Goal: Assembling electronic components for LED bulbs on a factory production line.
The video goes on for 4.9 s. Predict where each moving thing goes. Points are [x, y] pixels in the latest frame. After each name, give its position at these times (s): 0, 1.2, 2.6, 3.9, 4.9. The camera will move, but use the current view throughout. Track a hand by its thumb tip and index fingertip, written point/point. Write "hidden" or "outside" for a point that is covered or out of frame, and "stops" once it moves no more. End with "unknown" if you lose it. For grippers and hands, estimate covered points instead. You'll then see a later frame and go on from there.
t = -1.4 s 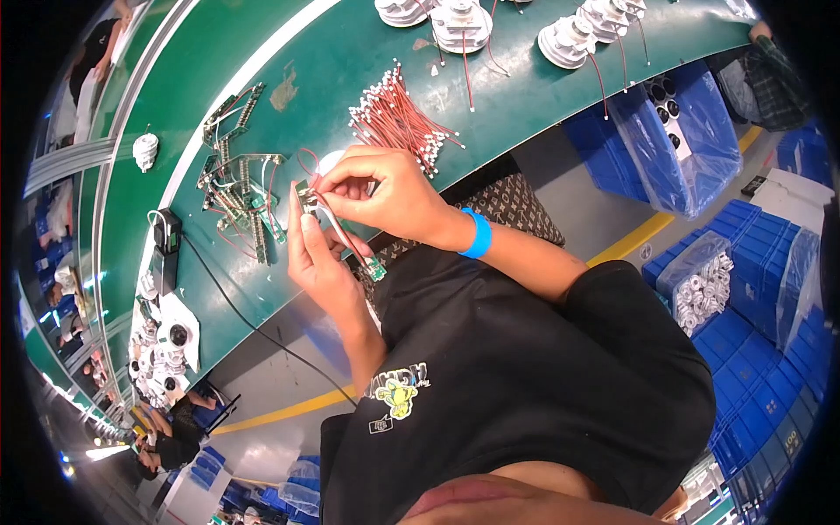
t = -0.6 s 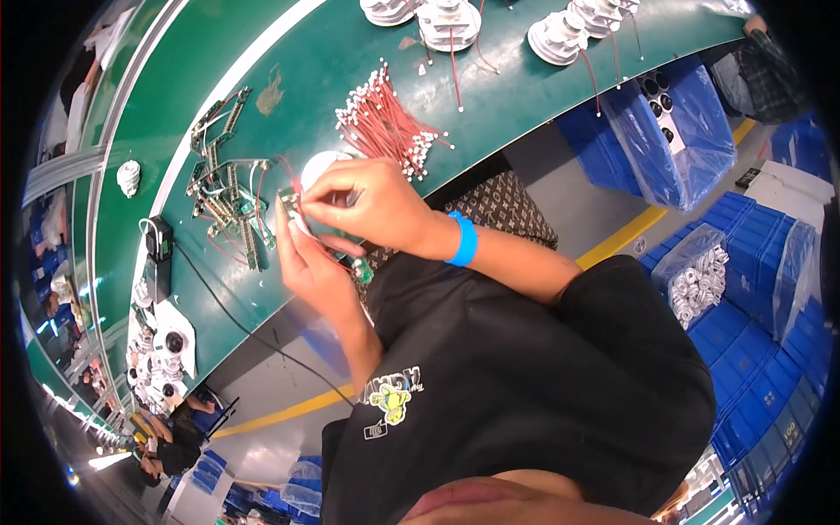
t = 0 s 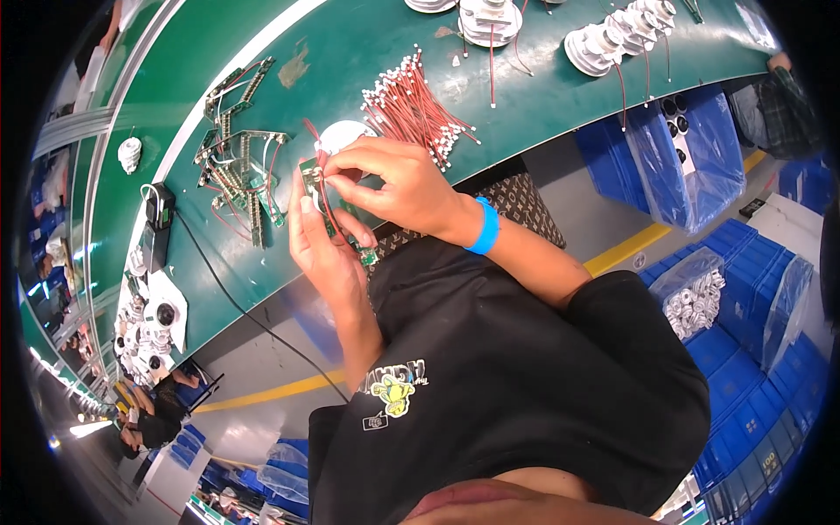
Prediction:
wired pair of green circuit boards: [316, 188] [310, 190] [109, 201] stops
white round plastic housing: [130, 154] [130, 154] [107, 209] [113, 164] [342, 166]
red wire with white connectors: [320, 156] hidden [134, 143] hidden hidden
left hand: [302, 201]/[306, 167] [308, 207]/[298, 166] [126, 193]/[113, 191] [102, 188]/[118, 140] [375, 179]/[313, 142]
right hand: [336, 180]/[334, 169] [320, 185]/[318, 174] [639, 150]/[636, 132] [459, 166]/[469, 163] [408, 74]/[406, 65]

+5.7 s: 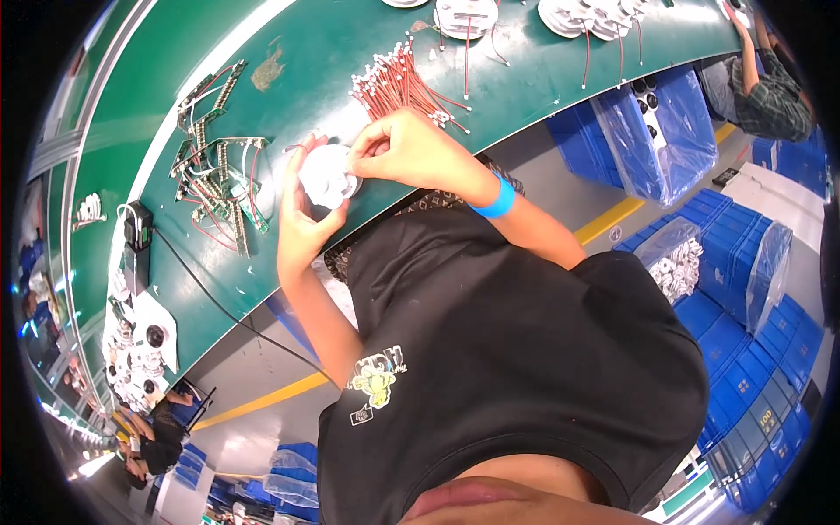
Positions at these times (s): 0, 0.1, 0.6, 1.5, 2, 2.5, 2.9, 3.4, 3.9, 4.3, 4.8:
wired pair of green circuit boards: hidden hidden hidden hidden hidden hidden [235, 133] [171, 206] [289, 236] [301, 230] [310, 223]
left hand: [347, 203]/[310, 137] [348, 202]/[310, 136] [353, 203]/[311, 142] [362, 200]/[323, 143] [272, 217]/[260, 200] [256, 146]/[254, 132] [216, 122]/[214, 121] [133, 223]/[137, 197] [244, 215]/[254, 191] [256, 210]/[263, 181] [272, 203]/[274, 172]
right hand: [354, 167]/[356, 160] [354, 169]/[355, 162] [352, 176]/[355, 170] [354, 178]/[359, 174] [317, 130]/[324, 109] [278, 95]/[268, 93] [276, 76]/[263, 77] [268, 129]/[256, 122] [280, 218]/[269, 206] [293, 203]/[282, 193] [300, 195]/[298, 192]

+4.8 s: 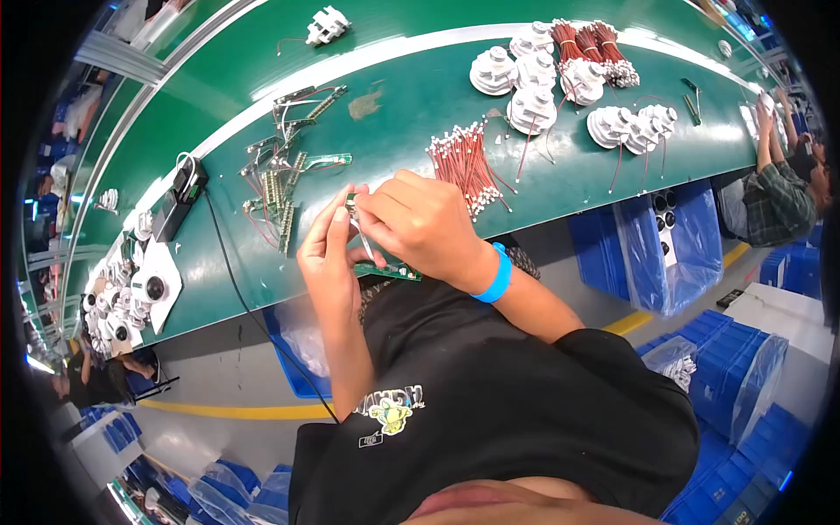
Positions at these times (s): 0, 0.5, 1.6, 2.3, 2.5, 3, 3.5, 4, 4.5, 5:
white round plastic housing: [399, 201] [399, 201] [399, 201] [399, 201] [399, 201] [399, 201] [399, 201] [399, 201] [388, 197] [250, 60]
red wire with white connectors: hidden hidden [426, 221] [426, 191] [384, 223] [382, 223] [381, 223] [382, 225] hidden hidden
wired pair of green circuit boards: [366, 239] [366, 235] [362, 246] [372, 261] [385, 260] [385, 251] [391, 255] [396, 256] [371, 206] [223, 52]
left hand: [340, 210]/[348, 187] [346, 218]/[341, 190] [327, 225]/[334, 199] [337, 233]/[354, 208] [349, 230]/[361, 202] [360, 231]/[364, 200] [365, 234]/[364, 204] [367, 237]/[367, 206] [401, 224]/[347, 159] [275, 43]/[226, 49]
right hand: [369, 211]/[369, 207] [368, 220]/[368, 209] [432, 230]/[431, 180] [436, 186]/[431, 177] [399, 224]/[396, 213] [392, 232]/[391, 220] [391, 237]/[395, 225] [385, 241]/[391, 230] [397, 210]/[398, 166] [392, 260]/[381, 241]

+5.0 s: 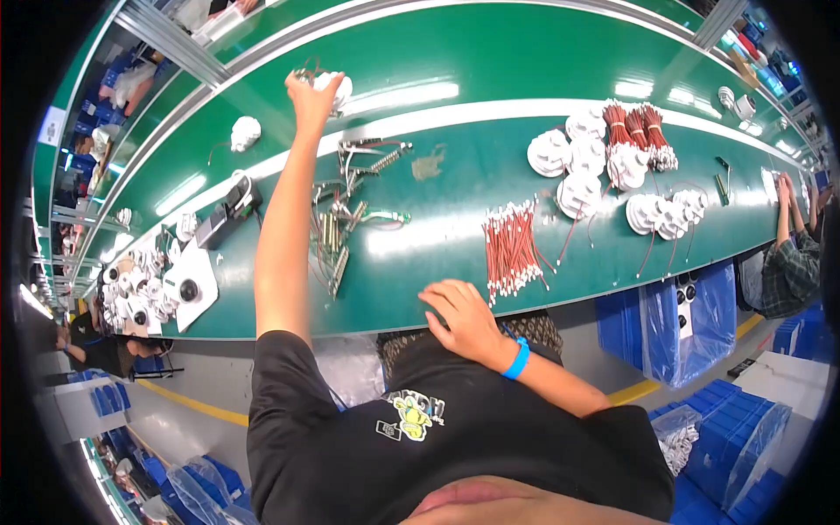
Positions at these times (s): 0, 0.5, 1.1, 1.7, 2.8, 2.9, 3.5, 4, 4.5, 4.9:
white round plastic housing: [332, 91] [305, 146] stops
wired pair of green circuit boards: [307, 76] [316, 150] stops
white round plastic housing: [244, 133] [240, 138] [248, 44] [450, 267] [446, 269] [449, 269] [450, 268] [450, 272] stops
red wire with white connectors: hidden hidden hidden [517, 212] [482, 264] [484, 265] [485, 269] [467, 268] [483, 281] [483, 281]
wired pair of green circuit boards: hidden hidden hidden hidden hidden hidden hidden hidden [346, 258] [328, 261]
left hand: [354, 76]/[304, 69] [241, 150]/[241, 123] [223, 63]/[240, 46] [459, 287]/[428, 230] [449, 288]/[429, 234] [449, 289]/[431, 234] [447, 291]/[433, 235] [451, 297]/[439, 238] [382, 284]/[377, 264] [332, 266]/[312, 258]
right hand: [437, 312]/[431, 294] [429, 318]/[428, 308] [424, 311]/[425, 307] [511, 198]/[515, 196] [457, 269]/[455, 259] [456, 271]/[454, 261] [463, 273]/[462, 263] [453, 273]/[459, 261] [487, 254]/[490, 246] [475, 239]/[480, 211]

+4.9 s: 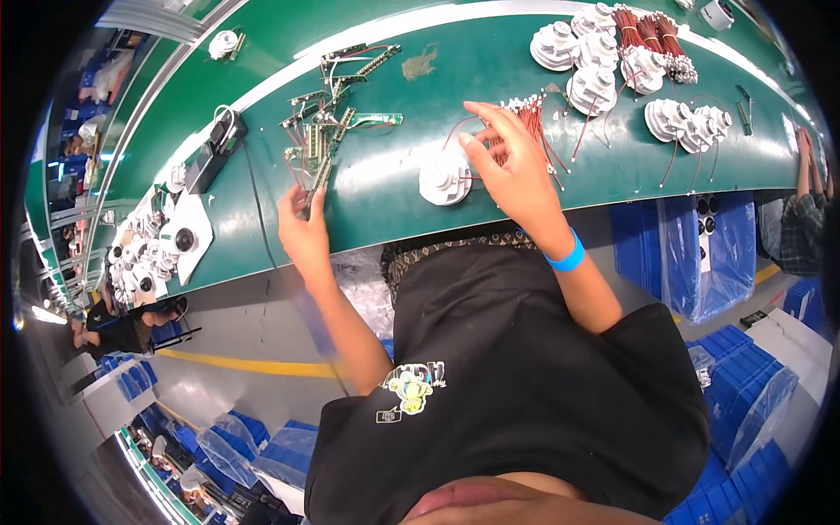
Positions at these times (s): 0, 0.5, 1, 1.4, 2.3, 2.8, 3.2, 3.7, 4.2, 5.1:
red wire with white connectors: [472, 179] [472, 179] [472, 179] [472, 179] [472, 179] [472, 179] [472, 179] [472, 179] [478, 182] [435, 193]
wired pair of green circuit boards: [314, 188] [289, 192] [220, 170] [379, 169] [363, 167] [410, 200] [406, 194] [410, 196] [389, 222] [411, 233]
left hand: [320, 192]/[299, 189] [282, 197]/[268, 188] [229, 186]/[208, 179] [402, 208]/[381, 167] [331, 154]/[343, 137] [375, 175]/[390, 152] [388, 177]/[394, 156] [391, 183]/[393, 157] [356, 185]/[373, 163] [381, 191]/[402, 169]
right hand: [466, 136]/[470, 108] [517, 108]/[514, 91] [514, 117]/[499, 110] [496, 124]/[474, 116] [441, 160]/[439, 149] [419, 180]/[421, 168] [420, 184]/[420, 171] [425, 187]/[422, 168] [511, 199]/[514, 192] [450, 204]/[447, 190]

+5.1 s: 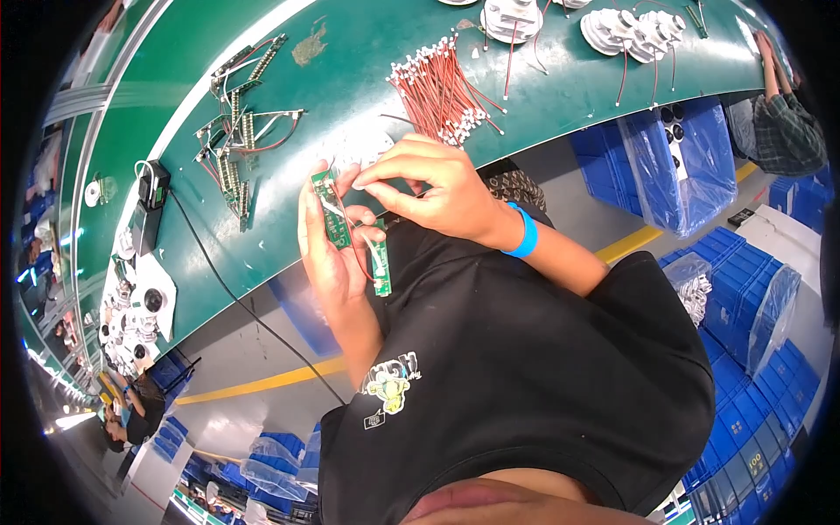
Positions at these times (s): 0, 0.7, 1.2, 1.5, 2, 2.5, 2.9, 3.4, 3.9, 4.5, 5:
white round plastic housing: [364, 148] [364, 148] [364, 148] [364, 148] [364, 148] [350, 155] [239, 39] [198, 3] stops
wired pair of green circuit boards: [348, 230] [365, 227] [369, 227] [372, 229] [381, 231] [334, 170] [196, 47] [187, 28] stops
white round plastic housing: hidden hidden hidden hidden hidden outside outside outside outside outside [317, 162]
left hand: [301, 197]/[320, 163] [316, 197]/[331, 164] [330, 201]/[337, 167] [336, 199]/[337, 168] [347, 206]/[345, 173] [383, 176]/[314, 124] [236, 41]/[209, 24] [196, 37]/[168, 40] outside [182, 30]/outside [351, 173]/[290, 135]
right hand: [375, 189]/[366, 177] [368, 198]/[366, 185] [370, 196]/[374, 184] [372, 198]/[374, 186] [373, 199]/[373, 188] [363, 173]/[363, 118] [453, 145]/[446, 125] [495, 114]/[493, 103] [485, 116]/[486, 99] [506, 113]/[500, 104] [421, 129]/[419, 117]

